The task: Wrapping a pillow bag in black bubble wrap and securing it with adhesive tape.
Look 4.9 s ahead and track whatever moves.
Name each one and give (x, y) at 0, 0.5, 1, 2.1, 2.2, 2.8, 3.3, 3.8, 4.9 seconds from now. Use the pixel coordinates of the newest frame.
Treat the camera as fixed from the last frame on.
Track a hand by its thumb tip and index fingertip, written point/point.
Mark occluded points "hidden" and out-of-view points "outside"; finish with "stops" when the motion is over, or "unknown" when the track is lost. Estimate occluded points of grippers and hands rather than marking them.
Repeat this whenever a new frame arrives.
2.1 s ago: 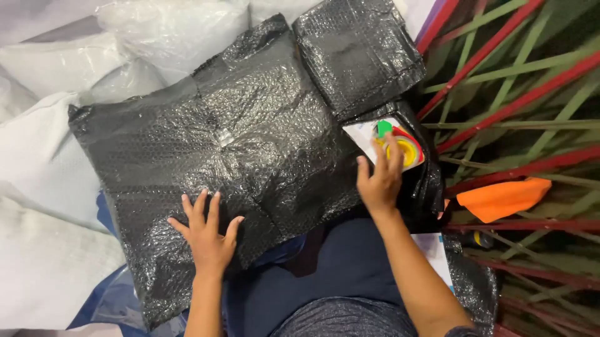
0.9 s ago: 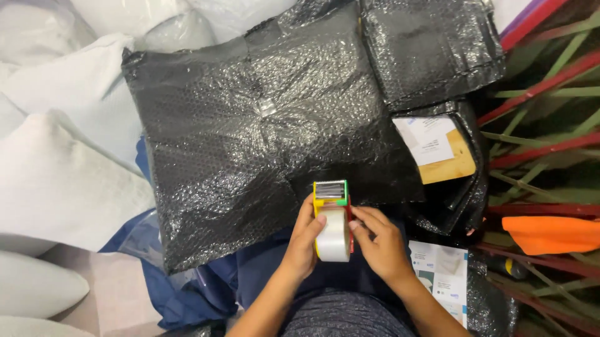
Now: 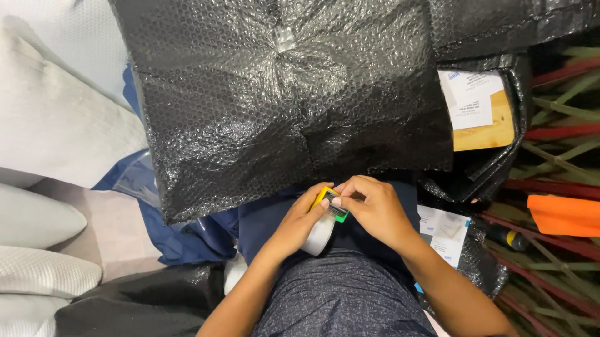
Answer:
tape dispenser with clear tape roll: (324, 221) (324, 221) (317, 222) (316, 226) (314, 226) (313, 228) (313, 228) (315, 229) (328, 200)
left hand: (328, 201)/(334, 184) (330, 200)/(331, 187) (325, 201)/(332, 195) (320, 221)/(326, 197) (316, 234)/(324, 194) (323, 223)/(327, 199) (327, 215)/(327, 204) (327, 221)/(327, 206) (338, 194)/(336, 169)
right hand: (339, 202)/(343, 202) (344, 195)/(348, 195) (347, 189)/(350, 193) (342, 201)/(343, 200) (341, 201)/(342, 200) (337, 204)/(341, 203) (341, 206)/(342, 208) (337, 210)/(340, 206) (345, 178)/(347, 177)

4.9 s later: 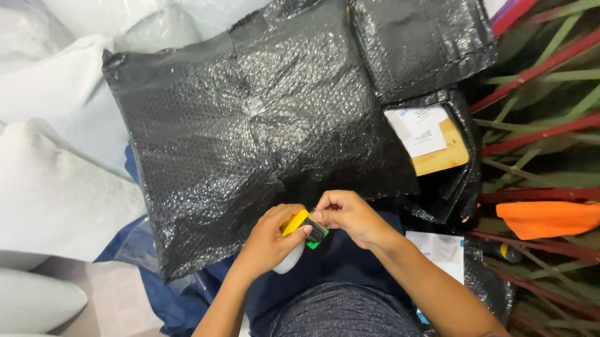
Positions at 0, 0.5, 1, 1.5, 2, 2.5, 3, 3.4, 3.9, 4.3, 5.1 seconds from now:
tape dispenser with clear tape roll: (298, 239) (298, 229) (362, 217) (417, 188) (439, 146) (425, 144) (423, 153) stops
piece of clear tape: hidden (322, 201) hidden hidden hidden (420, 174) (326, 216) (293, 238) (287, 252) (313, 250) hidden
left hand: (308, 232)/(305, 211) (300, 229)/(302, 204) (346, 193)/(363, 181) (391, 166)/(404, 152) (281, 240)/(280, 225) (287, 246)/(287, 228) (326, 238)/(325, 234) (277, 230)/(280, 233) (273, 241)/(277, 249) (263, 238)/(264, 228) (275, 226)/(282, 215)
right hand: (315, 218)/(316, 216) (322, 202)/(325, 204) (374, 225)/(371, 215) (425, 194)/(424, 202) (444, 151)/(446, 151) (423, 170)/(425, 163) (322, 226)/(320, 209) (309, 264)/(302, 226) (298, 250)/(297, 254) (316, 250)/(317, 249) (310, 228)/(308, 222)

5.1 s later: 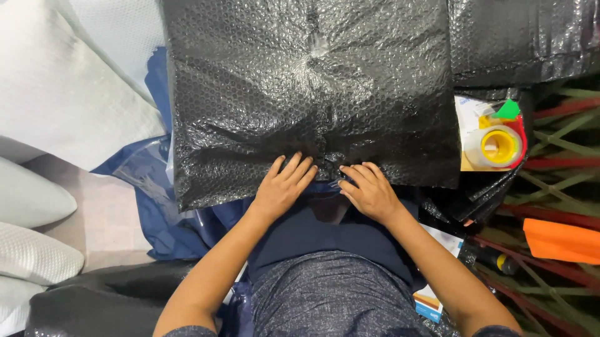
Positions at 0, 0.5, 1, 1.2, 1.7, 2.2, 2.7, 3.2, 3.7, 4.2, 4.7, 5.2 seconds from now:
large black bubble wrap sheet: (315, 73) (310, 70) (307, 60) (304, 52) (306, 50) (304, 56) (301, 56) (298, 62) (298, 62) (296, 59) (293, 58) (292, 57)
blue pillow bag: hidden hidden (327, 168) (327, 168) (319, 123) (315, 124) (312, 124) (316, 130) (317, 130) (320, 129) stops
piece of clear tape: hidden hidden (415, 93) (437, 60) (406, 67) (380, 106) (358, 137) (361, 108) (365, 74) (369, 35) (377, 45) (376, 37)
left hand: (305, 177)/(316, 167) (309, 176)/(307, 169) (196, 94)/(186, 81) (172, 91)/(140, 64) (279, 176)/(291, 168) (274, 166)/(276, 160) (249, 134)/(244, 129) (283, 142)/(303, 126) (305, 119)/(298, 89) (308, 122)/(304, 91) (305, 104)/(293, 89) (321, 117)/(306, 87)
right hand: (340, 188)/(340, 181) (349, 182)/(351, 177) (402, 113)/(418, 97) (419, 77)/(443, 54) (411, 70)/(408, 65) (356, 150)/(371, 133) (347, 161)/(366, 138) (336, 109)/(346, 104) (334, 105)/(336, 99) (359, 56)/(374, 43) (358, 65)/(380, 46) (356, 62)/(379, 43)

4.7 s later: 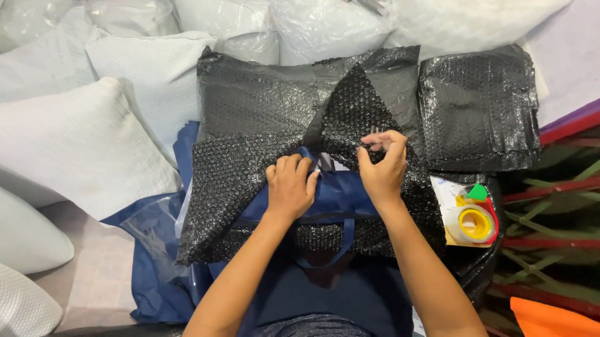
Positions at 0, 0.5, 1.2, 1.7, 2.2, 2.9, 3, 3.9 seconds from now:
blue pillow bag: (328, 195) (330, 192) (330, 191) (322, 192) (317, 190) (313, 194) (315, 194) (321, 202)
left hand: (318, 173)/(310, 161) (330, 184)/(320, 160) (318, 172)/(318, 152) (308, 167)/(308, 152) (307, 145)/(308, 134) (304, 166)/(309, 142) (306, 165)/(307, 143) (257, 217)/(262, 226)
right hand: (362, 149)/(379, 138) (361, 146)/(378, 136) (355, 163)/(370, 164) (332, 185)/(337, 182) (326, 186)/(332, 180) (327, 189)/(327, 185) (339, 200)/(338, 199) (339, 277)/(350, 272)

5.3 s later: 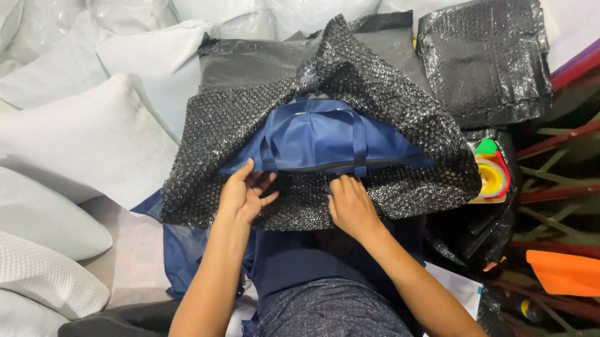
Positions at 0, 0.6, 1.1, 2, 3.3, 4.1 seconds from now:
large black bubble wrap sheet: (314, 84) (299, 106) (299, 106) (286, 114) (293, 121) (300, 124)
blue pillow bag: (321, 140) (311, 159) (305, 158) stops
left hand: (251, 159)/(255, 166) (248, 180)/(250, 183) (269, 194)/(262, 174) (276, 169)/(274, 153) (253, 170)/(256, 149) (196, 168)/(158, 161)
right hand: (330, 195)/(332, 189) (336, 208)/(339, 202) (353, 148)/(363, 157) (316, 192)/(317, 195) (296, 231)/(304, 224) (265, 187)/(270, 185)

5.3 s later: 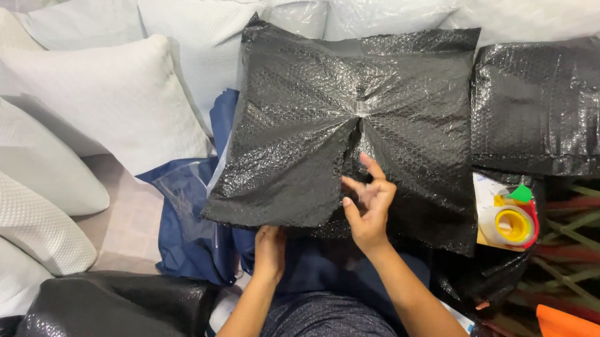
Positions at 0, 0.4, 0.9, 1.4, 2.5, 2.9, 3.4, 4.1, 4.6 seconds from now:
piece of clear tape: (364, 194) (365, 190) (367, 210) (374, 207) hidden hidden hidden hidden hidden
left hand: (275, 226)/(283, 224) (279, 213)/(282, 209) (279, 227)/(276, 220) (303, 232)/(297, 214) (331, 246)/(341, 213) (337, 224)/(333, 223) (339, 237)/(339, 231) (338, 229)/(345, 224) (337, 230)/(345, 225)
right hand: (346, 199)/(369, 192) (353, 191)/(368, 188) (347, 207)/(367, 206) (366, 203)/(375, 203) (362, 244)/(375, 240) (364, 242)/(371, 241) (372, 232)/(374, 237) (367, 232)/(369, 237) (360, 231)/(363, 236)

